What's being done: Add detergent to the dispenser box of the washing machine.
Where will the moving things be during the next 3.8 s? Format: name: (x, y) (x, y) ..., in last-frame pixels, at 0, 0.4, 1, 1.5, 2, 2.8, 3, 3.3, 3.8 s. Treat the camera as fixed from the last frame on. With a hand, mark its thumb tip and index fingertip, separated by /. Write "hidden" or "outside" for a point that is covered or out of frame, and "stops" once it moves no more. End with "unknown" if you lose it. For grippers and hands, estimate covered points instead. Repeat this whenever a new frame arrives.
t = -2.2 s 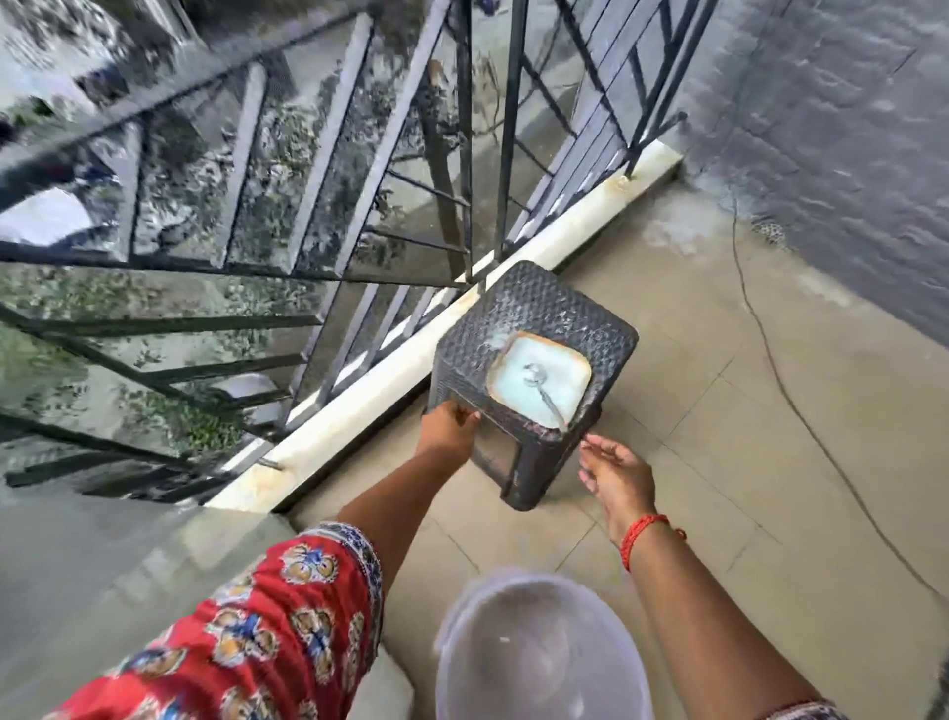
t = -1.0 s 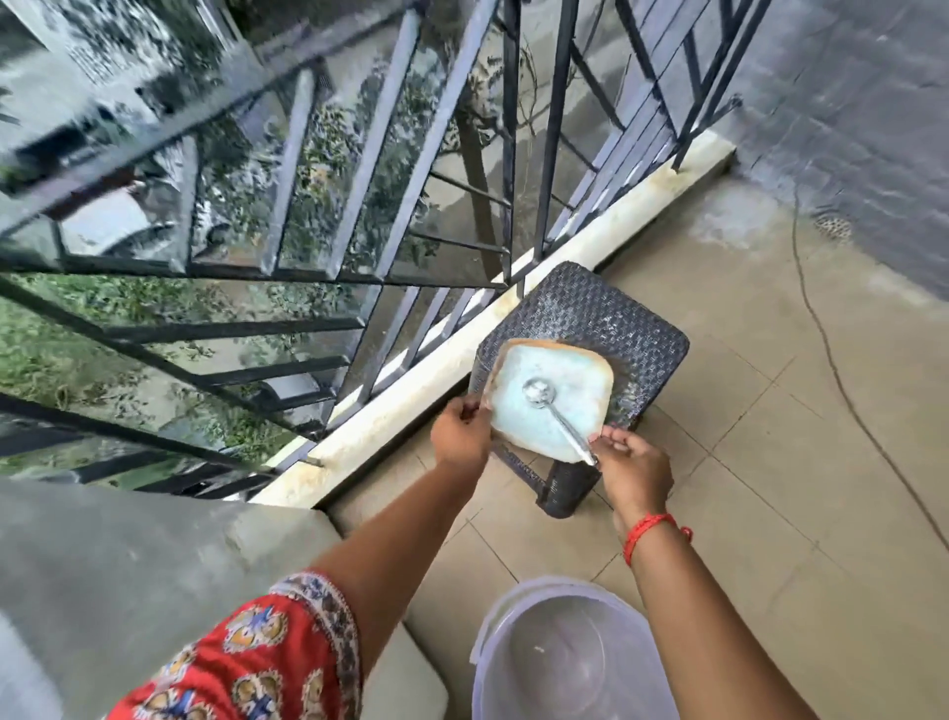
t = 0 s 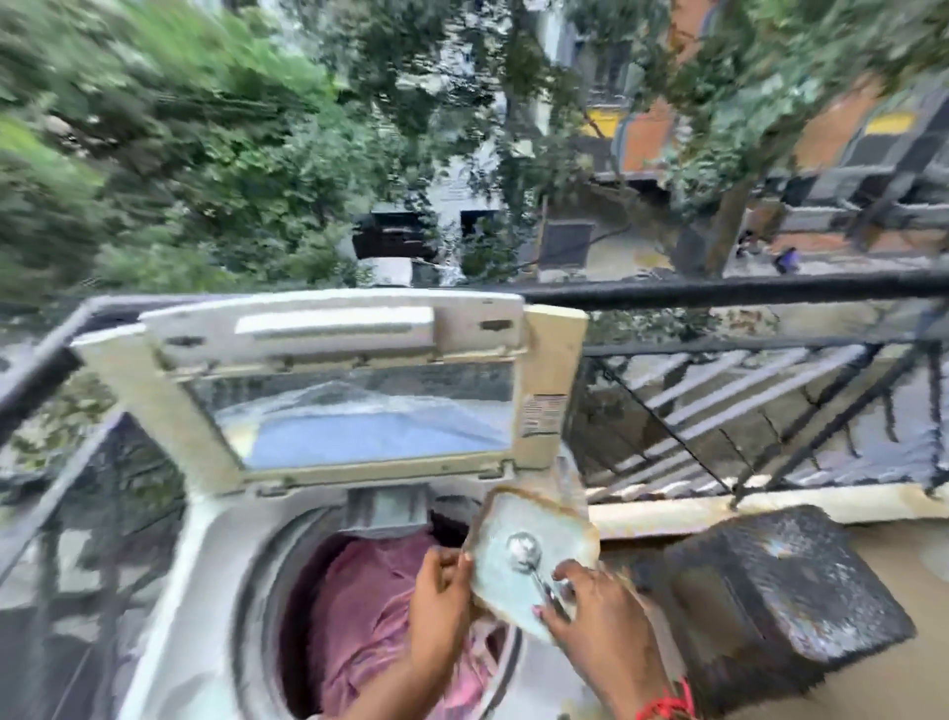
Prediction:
square dish of detergent powder: (531, 561) (385, 584) (297, 610) (301, 610) (299, 612) (298, 604) (321, 595) (368, 574) (512, 563)
metal spoon: (538, 579) (409, 580) (270, 683) (287, 645) (366, 527) (377, 511) (327, 539) (346, 589) (492, 579)
left hand: (468, 555)/(467, 569) (326, 600)/(329, 616) (251, 639)/(257, 651) (248, 641)/(255, 652) (242, 642)/(251, 654) (244, 633)/(248, 646) (266, 620)/(272, 630) (314, 597)/(315, 607) (450, 564)/(451, 576)
right hand: (533, 607)/(551, 580) (436, 635)/(434, 623) (317, 713)/(310, 715) (319, 656)/(322, 657) (386, 534)/(391, 548) (420, 534)/(408, 531) (374, 557)/(374, 567) (403, 604)/(392, 607) (516, 606)/(515, 606)

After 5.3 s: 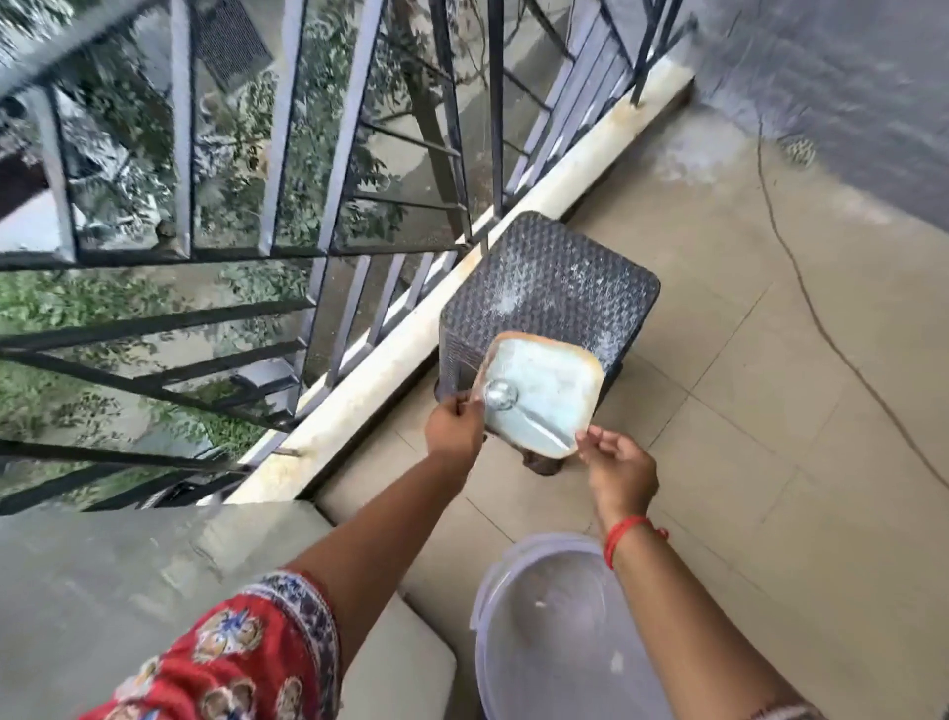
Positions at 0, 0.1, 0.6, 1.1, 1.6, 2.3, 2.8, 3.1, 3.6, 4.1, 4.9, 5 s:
square dish of detergent powder: (538, 393) (545, 380) (552, 349) (557, 332) (548, 326) stops
metal spoon: (531, 417) (539, 402) (544, 367) (550, 352) stops
left hand: (483, 396)/(482, 401) (497, 381)/(494, 389) (508, 350)/(496, 351) (528, 362)/(492, 334) (416, 443)/(385, 384) outside outside outside outside outside outside outside
right hand: (577, 433)/(588, 431) (581, 416)/(590, 415) (580, 381)/(589, 381) (590, 388)/(597, 390) (518, 452)/(510, 432) unknown

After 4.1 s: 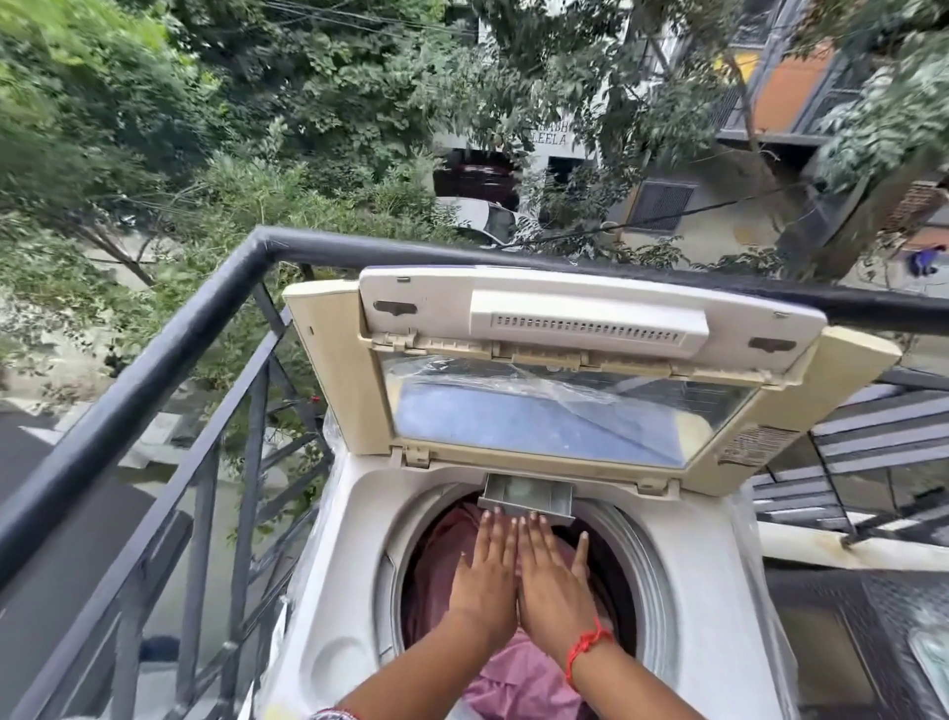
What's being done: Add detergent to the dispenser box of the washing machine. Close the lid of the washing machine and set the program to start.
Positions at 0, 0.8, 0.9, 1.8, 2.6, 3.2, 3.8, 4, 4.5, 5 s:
washing machine lid with glass window: (564, 398) (564, 398) (564, 398) (564, 398) (562, 385) (563, 476) (554, 564) (561, 597) (543, 613) (535, 613)
left hand: (514, 591)/(509, 521) (514, 561)/(508, 494) (512, 556)/(509, 492) (498, 544)/(537, 503) (540, 307)/(504, 273) (527, 481)/(471, 462) (492, 683)/(488, 618) outside/(481, 663) outside outside
right hand: (533, 599)/(531, 538) (542, 581)/(551, 525) (541, 557)/(549, 504) (566, 507)/(535, 447) (622, 332)/(631, 279) (648, 498)/(625, 447) (629, 716)/(598, 650) outside/(583, 685) outside outside

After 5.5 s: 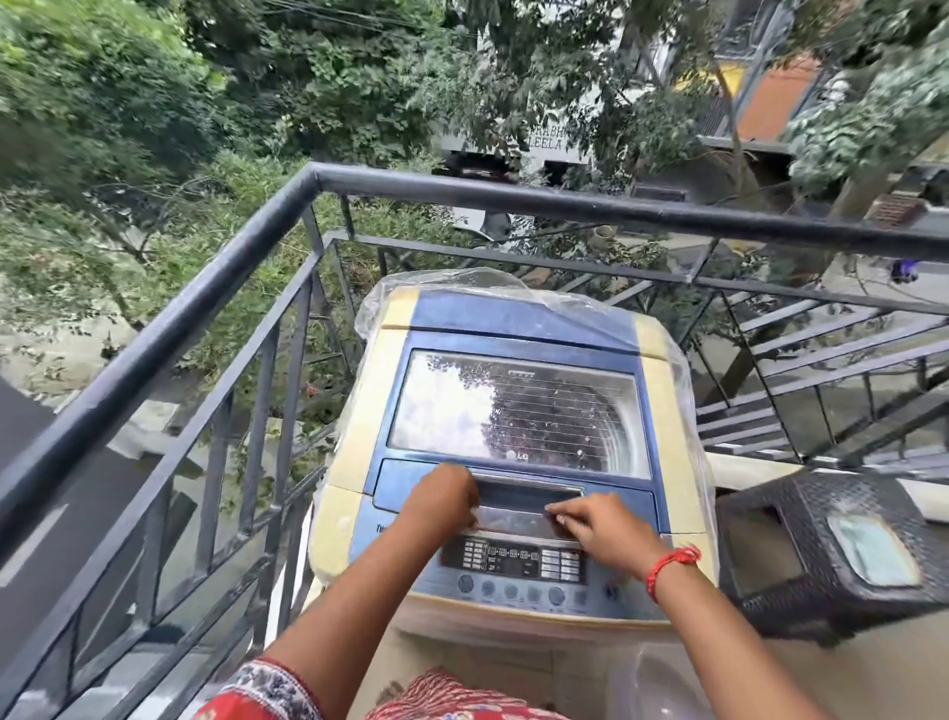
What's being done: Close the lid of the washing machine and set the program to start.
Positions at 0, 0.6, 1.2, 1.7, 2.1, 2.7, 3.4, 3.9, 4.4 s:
left hand: (467, 518)/(472, 507) (473, 522)/(468, 502) (479, 532)/(469, 510) (475, 525)/(471, 507) (500, 482)/(509, 513) (492, 477)/(504, 505) (492, 481)/(513, 500) stops
right hand: (562, 514)/(546, 506) (630, 574)/(637, 547) (627, 585)/(636, 556) (603, 548)/(624, 541) (540, 484)/(517, 509) (543, 481)/(511, 503) (542, 484)/(513, 508) (535, 491)/(512, 511) (614, 604)/(613, 557)

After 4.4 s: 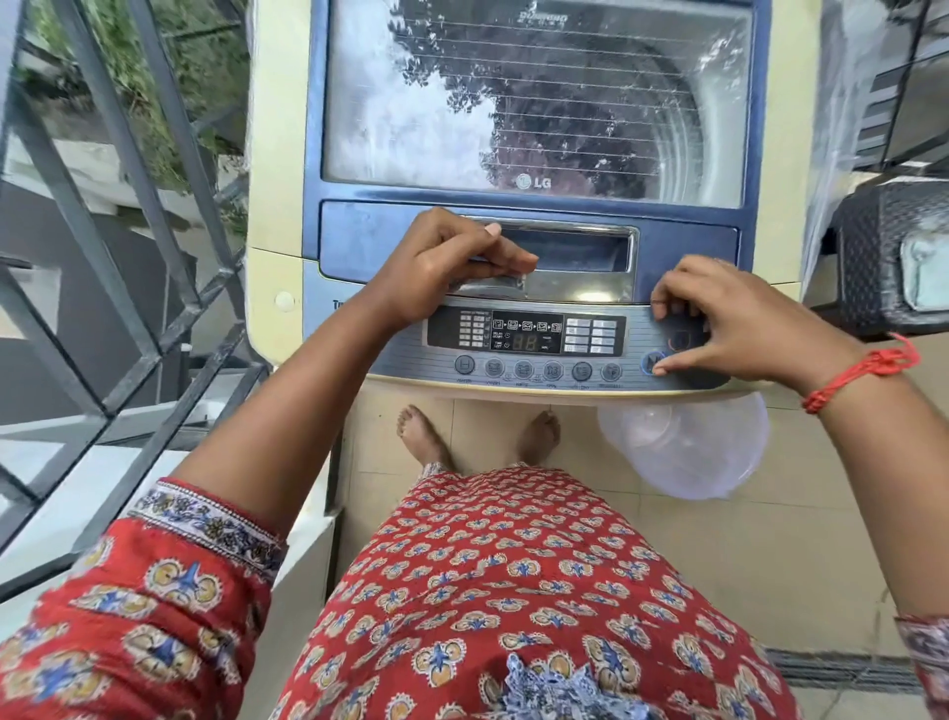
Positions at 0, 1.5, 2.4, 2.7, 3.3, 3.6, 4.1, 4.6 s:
right hand: (656, 376)/(665, 322) (579, 215)/(525, 242) (579, 216)/(528, 261) (579, 214)/(527, 260) (577, 214)/(527, 261) (576, 214)/(527, 259) (577, 213)/(527, 259) (568, 218)/(528, 255)

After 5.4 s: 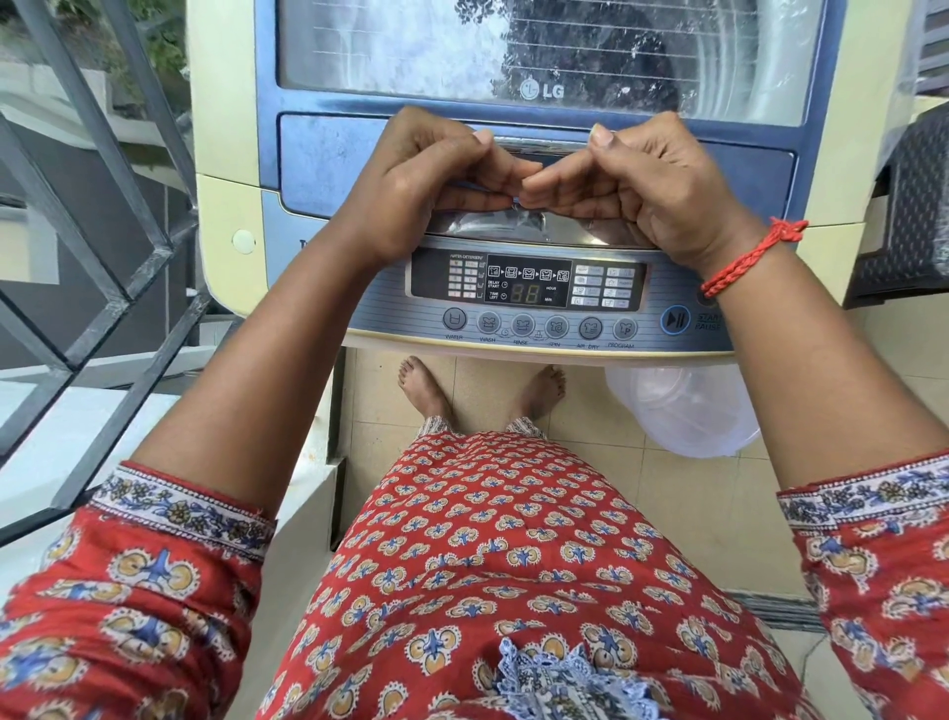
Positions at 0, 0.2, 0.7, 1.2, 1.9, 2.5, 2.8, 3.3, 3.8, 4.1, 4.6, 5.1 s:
left hand: (485, 140)/(533, 182) (487, 140)/(534, 181) (485, 149)/(539, 176) (487, 154)/(542, 175) (486, 154)/(541, 175) (488, 156)/(545, 176) (488, 156)/(540, 177) (493, 154)/(544, 172) (487, 157)/(542, 176) (485, 159)/(544, 175) (480, 165)/(543, 179) (483, 169)/(540, 183)
right hand: (582, 136)/(530, 191) (582, 136)/(530, 191) (576, 148)/(527, 173) (572, 156)/(530, 180) (567, 159)/(529, 168) (567, 163)/(530, 176) (572, 156)/(529, 181) (599, 118)/(530, 188) (618, 106)/(531, 190) (622, 103)/(534, 190) (619, 108)/(532, 190) (616, 110)/(533, 188)

